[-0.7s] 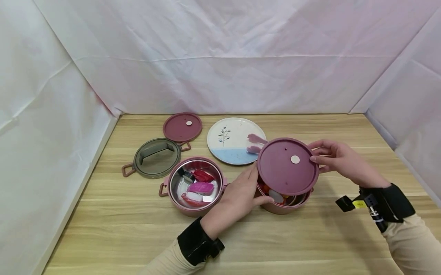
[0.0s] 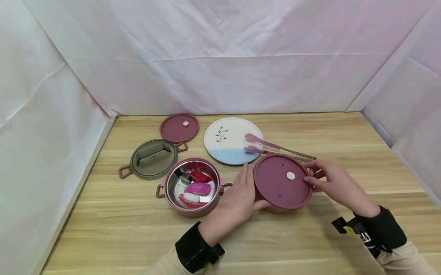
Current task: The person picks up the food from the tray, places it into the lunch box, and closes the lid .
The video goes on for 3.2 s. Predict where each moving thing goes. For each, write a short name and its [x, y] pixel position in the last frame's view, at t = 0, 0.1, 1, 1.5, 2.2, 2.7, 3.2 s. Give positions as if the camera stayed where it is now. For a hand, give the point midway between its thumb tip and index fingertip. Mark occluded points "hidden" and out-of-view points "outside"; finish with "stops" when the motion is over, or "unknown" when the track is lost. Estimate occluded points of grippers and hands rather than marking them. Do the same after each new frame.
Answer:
left hand: [261, 184] [261, 184] [272, 183] [271, 181] [277, 183] [280, 186] [225, 148]
right hand: [305, 174] [305, 173] [281, 175] stops

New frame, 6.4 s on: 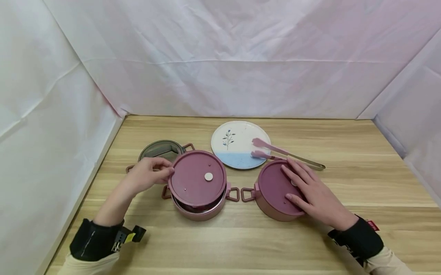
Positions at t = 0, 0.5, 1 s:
right hand: [286, 183] [286, 183] [245, 184]

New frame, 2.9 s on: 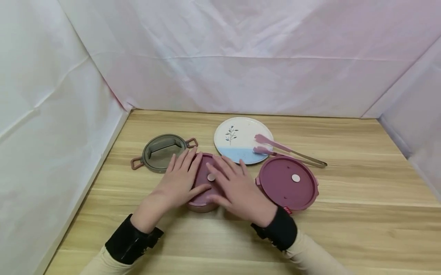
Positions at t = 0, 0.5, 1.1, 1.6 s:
left hand: [206, 169] [260, 181] [269, 185] [269, 178]
right hand: [208, 180] [293, 169] [305, 187] [309, 182]

